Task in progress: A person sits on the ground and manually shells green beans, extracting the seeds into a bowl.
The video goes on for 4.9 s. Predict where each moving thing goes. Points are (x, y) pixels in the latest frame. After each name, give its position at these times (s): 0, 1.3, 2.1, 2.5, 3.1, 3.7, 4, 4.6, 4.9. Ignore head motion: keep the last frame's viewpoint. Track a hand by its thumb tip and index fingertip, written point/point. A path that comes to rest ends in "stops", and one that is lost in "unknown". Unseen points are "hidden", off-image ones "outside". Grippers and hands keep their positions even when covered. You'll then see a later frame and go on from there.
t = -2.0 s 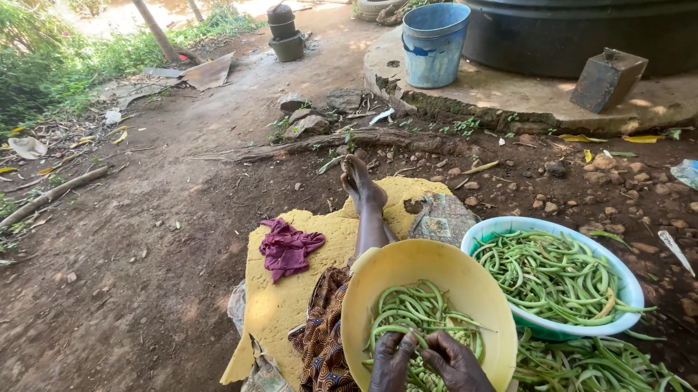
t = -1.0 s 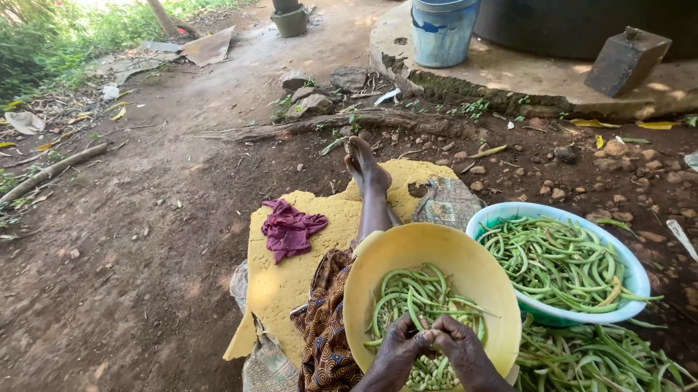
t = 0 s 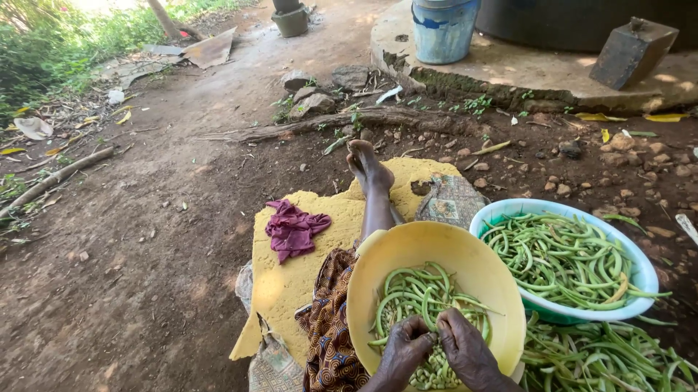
green bean pod: (433, 329) (429, 331) (435, 329) (453, 335) (480, 321) hidden hidden hidden hidden
left hand: (434, 340)/(430, 340) (437, 331)/(426, 331) (432, 334)/(431, 329) (406, 323)/(412, 326) (439, 342)/(431, 342) (443, 347)/(442, 352) (443, 353)/(441, 359) (437, 345)/(437, 351) (433, 349)/(432, 356)
right hand: (440, 328)/(440, 326) (441, 338)/(438, 330) (445, 338)/(441, 325) (449, 339)/(448, 327) (484, 330)/(473, 299) (525, 332)/(519, 312) (449, 335)/(441, 326) (447, 326)/(449, 328) (445, 329)/(446, 331)

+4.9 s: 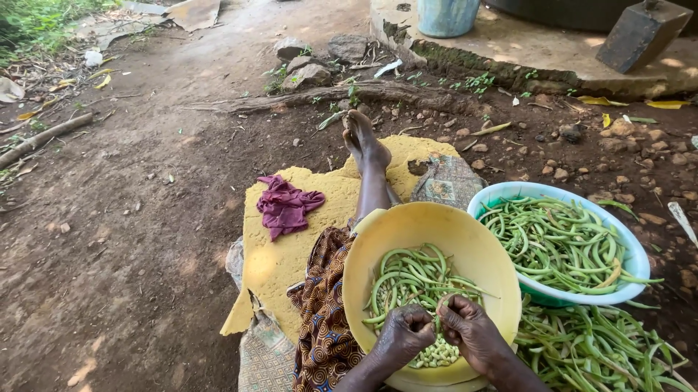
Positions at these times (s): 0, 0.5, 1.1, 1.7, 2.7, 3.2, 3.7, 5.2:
green bean pod: hidden hidden hidden hidden hidden (445, 300) (433, 294) (422, 291)
left hand: (429, 330)/(428, 337) (425, 322)/(422, 329) (437, 318)/(431, 327) (428, 323)/(432, 330) (406, 296)/(413, 308) (431, 318)/(434, 315) (423, 313)/(426, 314) (416, 297)/(420, 304)
right hand: (441, 310)/(442, 312) (434, 321)/(434, 316) (432, 322)/(427, 317) (438, 320)/(435, 316) (464, 307)/(460, 299) (445, 303)/(446, 302) (432, 299)/(433, 298) (425, 316)/(417, 299)

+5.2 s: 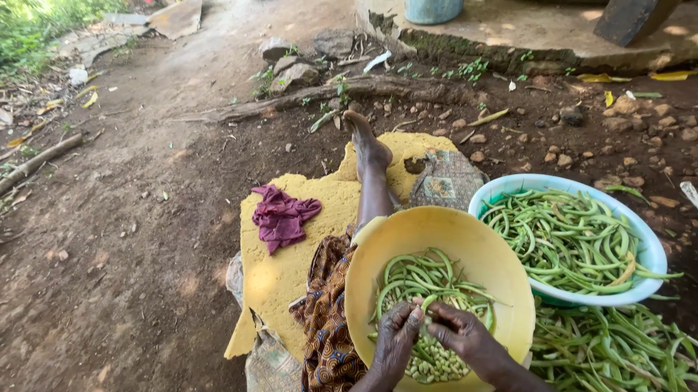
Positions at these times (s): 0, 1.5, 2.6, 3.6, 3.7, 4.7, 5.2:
green bean pod: (428, 305) (445, 308) (434, 318) (435, 323) (437, 327) hidden hidden
green bean pod: hidden hidden hidden hidden hidden (468, 347) (448, 347)
left hand: (421, 313)/(426, 320) (438, 318)/(439, 324) (438, 320)/(427, 325) (432, 323)/(430, 323) (439, 331)/(432, 326) (447, 340)/(429, 338) (452, 341)/(443, 351)
right hand: (432, 331)/(422, 312) (450, 316)/(442, 303) (438, 325)/(437, 326) (442, 326)/(441, 327) (437, 332)/(439, 332) (470, 358)/(464, 336) (455, 363)/(451, 359)

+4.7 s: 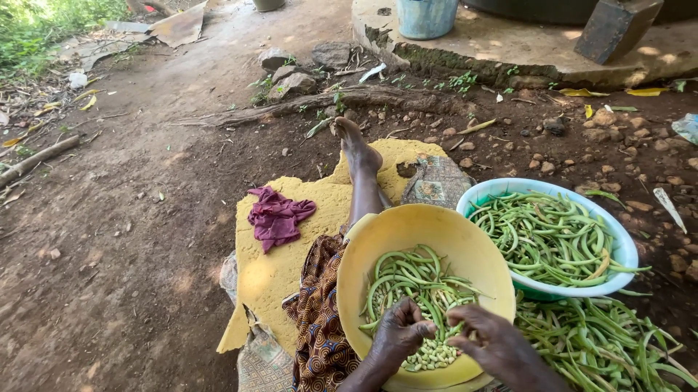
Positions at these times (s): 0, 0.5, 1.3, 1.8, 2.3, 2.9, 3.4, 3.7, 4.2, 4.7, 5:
green bean pod: (452, 330) (433, 331) hidden hidden hidden hidden hidden hidden hidden hidden hidden
left hand: (432, 324)/(416, 323) (436, 325)/(428, 334) (399, 291)/(413, 307) (429, 322)/(432, 317) (428, 323)/(427, 323) (420, 321)/(423, 323) (420, 312)/(421, 321) (423, 318)/(420, 322) (424, 313)/(422, 320) (424, 317)/(419, 323) (423, 320)/(421, 325)
right hand: (453, 340)/(448, 320) (439, 346)/(436, 342) (457, 320)/(445, 307) (446, 291)/(436, 295) (431, 308)/(427, 306) (432, 307)/(428, 306) (433, 307)/(424, 303) (433, 309)/(426, 303) (435, 306)/(427, 299) (434, 309)/(425, 303) (434, 309)/(431, 301)

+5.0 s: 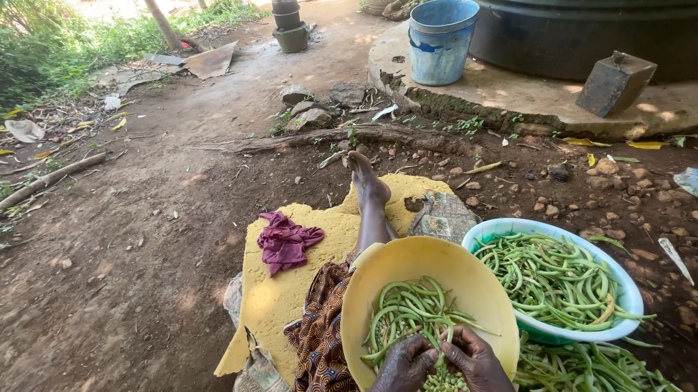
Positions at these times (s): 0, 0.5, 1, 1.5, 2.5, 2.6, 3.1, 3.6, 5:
green bean pod: (447, 340) (446, 342) (444, 345) (441, 346) (443, 348) (443, 350) (444, 350) (440, 353) (435, 352)
left hand: (434, 358)/(433, 362) (438, 365)/(436, 361) (433, 369)/(437, 370) (429, 364)/(432, 364) (423, 360)/(435, 360) (416, 355)/(430, 358) (434, 363)/(434, 359) (430, 367)/(433, 368) (431, 356)/(426, 362)
right hand: (445, 347)/(442, 339) (446, 349)/(443, 346) (441, 354)/(445, 357) (439, 353)/(437, 354) (447, 346)/(444, 344) (448, 345)/(446, 344) (448, 345)/(447, 350) (443, 348)/(445, 355) (434, 359)/(439, 360)

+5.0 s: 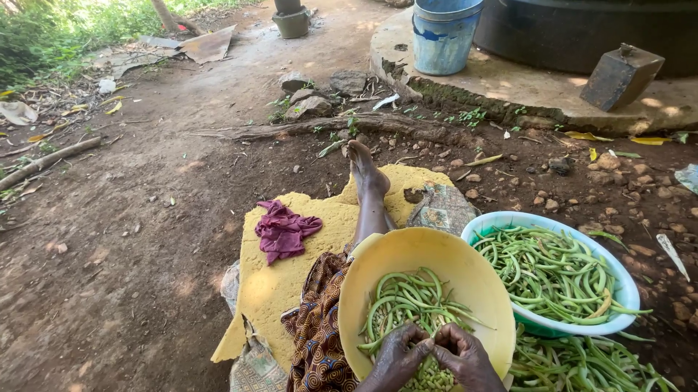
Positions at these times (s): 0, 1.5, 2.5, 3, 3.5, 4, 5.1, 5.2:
left hand: (429, 345)/(424, 351) (423, 352)/(427, 350) (408, 322)/(414, 334) (397, 316)/(405, 325) (411, 330)/(416, 335) (428, 349)/(430, 353) (422, 341)/(426, 347) (431, 340)/(426, 351)
right hand: (431, 348)/(436, 349) (440, 339)/(439, 338) (539, 336)/(532, 330) (460, 346)/(456, 337) (439, 340)/(435, 336) (442, 335)/(441, 324) (437, 342)/(437, 337) (434, 345)/(434, 341)

